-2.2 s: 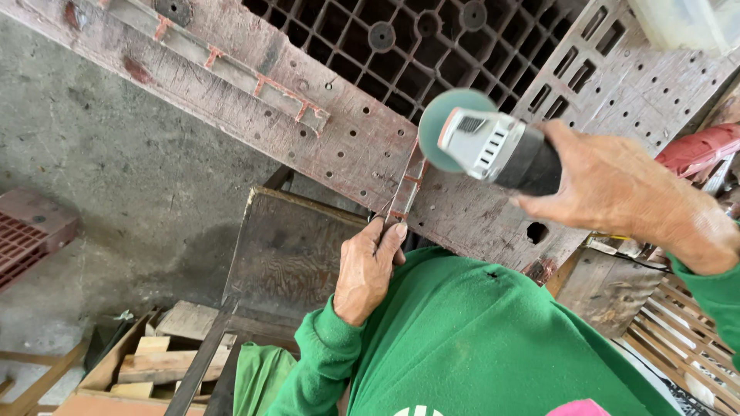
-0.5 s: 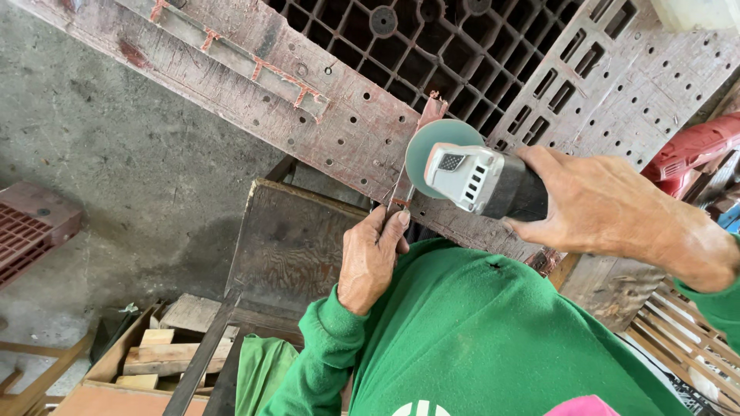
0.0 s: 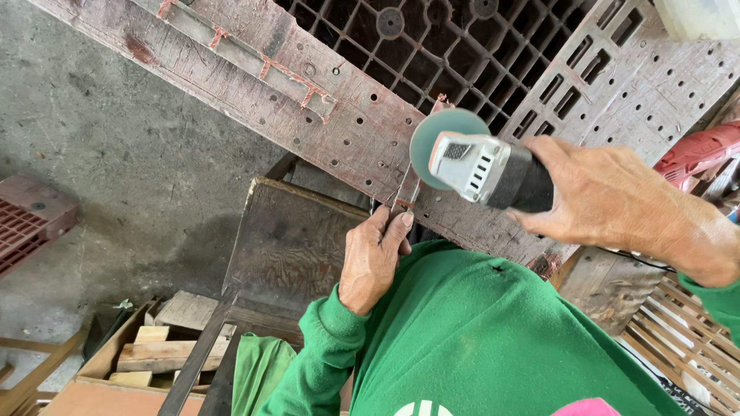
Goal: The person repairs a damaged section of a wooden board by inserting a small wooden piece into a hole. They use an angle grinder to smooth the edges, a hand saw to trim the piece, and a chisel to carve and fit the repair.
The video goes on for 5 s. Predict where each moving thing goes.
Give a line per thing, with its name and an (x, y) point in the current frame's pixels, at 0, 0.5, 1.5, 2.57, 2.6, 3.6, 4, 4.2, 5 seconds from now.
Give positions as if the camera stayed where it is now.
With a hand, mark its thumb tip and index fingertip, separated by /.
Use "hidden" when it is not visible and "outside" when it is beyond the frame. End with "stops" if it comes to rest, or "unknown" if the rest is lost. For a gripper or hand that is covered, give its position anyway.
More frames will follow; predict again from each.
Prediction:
angle grinder: (509, 174) (507, 181) (493, 184) (508, 193) (505, 197) (533, 177) (524, 174) (520, 176) (523, 184)
right hand: (518, 219)/(531, 152) (519, 215)/(527, 149) (511, 218)/(520, 158) (522, 230)/(527, 163) (520, 234)/(523, 167) (532, 223)/(549, 158) (517, 225)/(541, 169) (516, 224)/(542, 172) (523, 222)/(546, 171)

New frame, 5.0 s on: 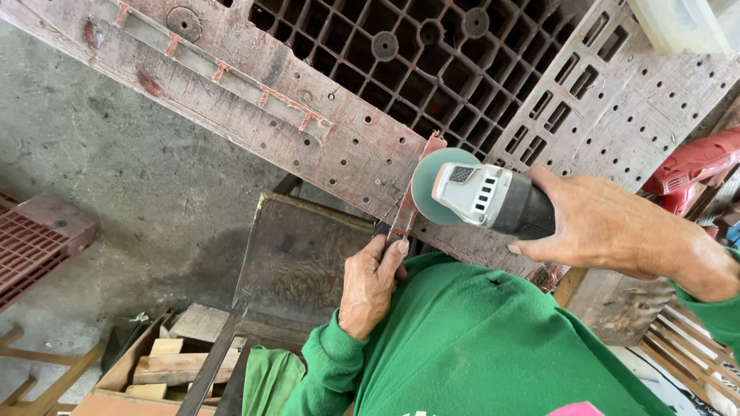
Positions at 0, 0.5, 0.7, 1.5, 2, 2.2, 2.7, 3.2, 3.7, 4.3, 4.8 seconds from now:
angle grinder: (512, 203) (541, 156) (541, 162) (553, 154) (527, 166) (506, 198) (488, 222) (495, 226) (491, 229) (511, 197) (576, 196)
reddish ribbed plastic strip: (407, 208) (411, 199) (413, 199) (412, 198) (412, 201) (408, 208) (398, 223) (398, 219) (396, 220) (407, 206) (416, 201)
left hand: (401, 240)/(403, 252) (399, 239)/(399, 259) (398, 241)/(397, 259) (400, 240)/(396, 261) (402, 239)/(399, 249) (403, 237)/(400, 248) (403, 236)/(399, 253) (401, 236)/(398, 255) (401, 237)/(398, 254) (400, 235)/(401, 249) (414, 248)/(390, 232)
right hand: (512, 241)/(534, 189) (530, 214)/(566, 156) (542, 215)/(576, 158) (547, 206)/(579, 144) (528, 217)/(552, 154) (514, 238)/(528, 178) (503, 254)/(511, 190) (499, 265)/(512, 200) (499, 265)/(508, 197) (515, 240)/(533, 177) (549, 234)/(590, 178)

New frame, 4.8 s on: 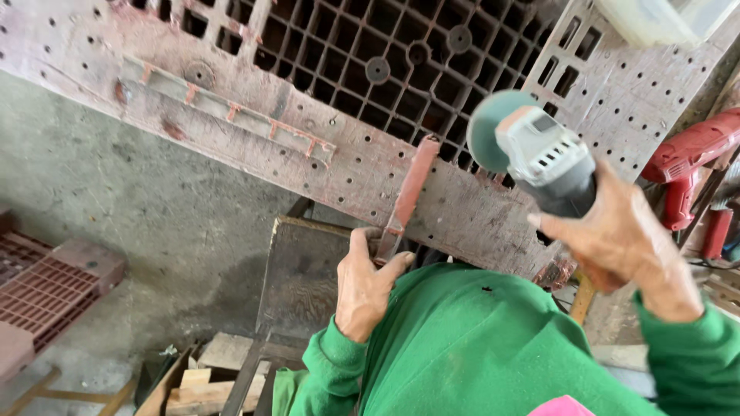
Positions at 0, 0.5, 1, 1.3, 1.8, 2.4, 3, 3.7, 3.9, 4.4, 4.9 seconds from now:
angle grinder: (560, 183) (577, 227) (586, 242) (576, 236) (573, 234) (628, 276) (659, 287) outside outside outside outside
reddish ribbed plastic strip: (406, 206) (427, 211) (453, 220) (466, 228) (468, 230) (437, 191) (452, 182) stops
left hand: (407, 250)/(385, 238) (424, 251)/(443, 254) (460, 259)/(466, 256) (476, 257)/(471, 271) (477, 264)/(467, 278) (429, 224)/(421, 194) (584, 342)/(570, 275) (693, 333)/outside (684, 326)/outside (668, 345)/(734, 302) (701, 410)/(655, 346)
right hand: (537, 222)/(572, 164) (554, 254)/(571, 209) (566, 271)/(580, 208) (564, 271)/(580, 213) (564, 271)/(583, 218) (607, 299)/(624, 253) (634, 302)/(648, 259) outside outside outside outside/(713, 333)

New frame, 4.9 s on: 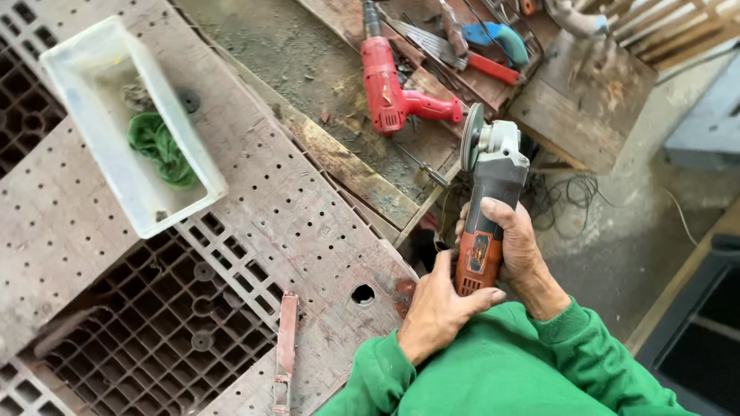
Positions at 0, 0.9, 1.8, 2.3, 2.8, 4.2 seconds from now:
angle grinder: (491, 199) (683, 187) (670, 149) (656, 153) (649, 153) (637, 122)
blue-handled hand saw: (480, 34) (480, 34) (480, 34) (480, 34) (480, 34) (545, 18)
left hand: (500, 296)/(463, 262) (717, 237)/(682, 218) (715, 151)/(673, 141) (679, 168)/(651, 150) (676, 169)/(649, 148) (566, 131)/(548, 123)
right hand: (486, 202)/(472, 206) (698, 197)/(666, 195) (638, 161)/(648, 168) (636, 160)/(647, 167) (626, 163)/(638, 169) (574, 19)/(583, 3)

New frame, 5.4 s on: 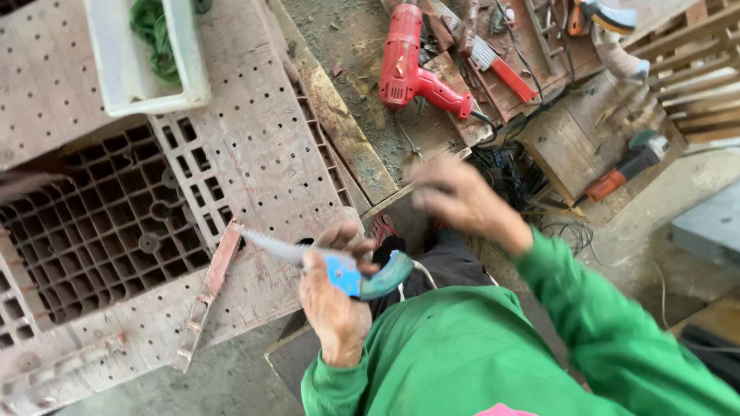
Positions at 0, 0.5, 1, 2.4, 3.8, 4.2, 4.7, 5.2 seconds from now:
reddish ribbed plastic strip: (209, 294) (209, 294) (209, 294) (209, 294) (275, 363) (276, 344) (301, 259) (318, 249)
blue-handled hand saw: (333, 269) (429, 284) (523, 242) (429, 273) (418, 244) (381, 237) (400, 255) (424, 258)
red heat gun: (405, 60) (411, 77) (631, 172) (462, 191) stops
left hand: (312, 253)/(346, 228) (448, 272)/(453, 267) (547, 239)/(539, 239) (394, 297)/(373, 275) (325, 307)/(323, 293) (330, 290)/(326, 278) (308, 248)/(298, 241) (311, 248)/(306, 242)
right hand: (418, 200)/(412, 172) (461, 138)/(471, 97) (630, 194)/(652, 177) (462, 293)/(444, 269) (418, 277)/(416, 252) (368, 262)/(366, 252) (406, 282)/(409, 249) (431, 291)/(432, 263)

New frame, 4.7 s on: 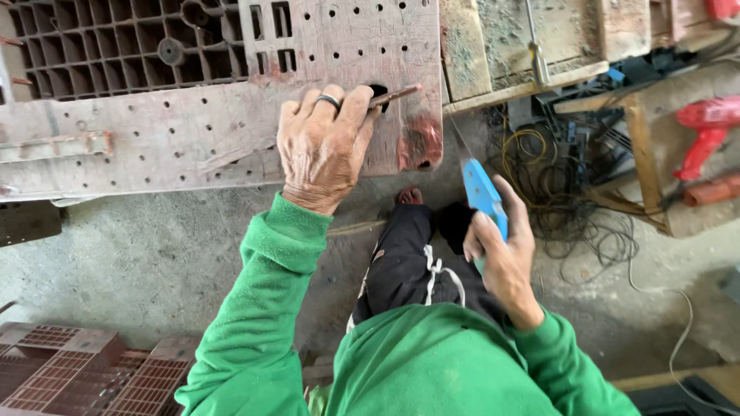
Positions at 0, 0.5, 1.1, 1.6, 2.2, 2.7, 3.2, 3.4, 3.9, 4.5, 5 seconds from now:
reddish ribbed plastic strip: (372, 104) (374, 124) (381, 127) (386, 129) (386, 143) (393, 146) (393, 144) (399, 149) (394, 160) (406, 157) (396, 150)
blue-handled hand saw: (476, 181) (489, 201) (445, 216) (456, 209) (443, 197) (458, 222) (440, 200) (453, 214) (449, 229) (446, 224) (454, 224)
left hand: (373, 111)/(365, 90) (364, 127)/(361, 114) (350, 119)/(373, 108) (368, 130)/(378, 120) (365, 144)/(376, 129) (369, 154)/(382, 132) (370, 150)/(382, 132) (371, 150)/(381, 135) (381, 154)/(391, 137) (387, 149)/(398, 134) (387, 145)/(395, 133)
right hand: (478, 216)/(495, 177) (488, 244)/(504, 211) (450, 253)/(468, 233) (468, 253)/(481, 229) (466, 252)/(472, 226) (463, 245)/(463, 218) (467, 255)/(467, 229) (468, 263)/(467, 237) (462, 255)/(463, 229) (452, 243)/(455, 216) (466, 267)/(474, 238)

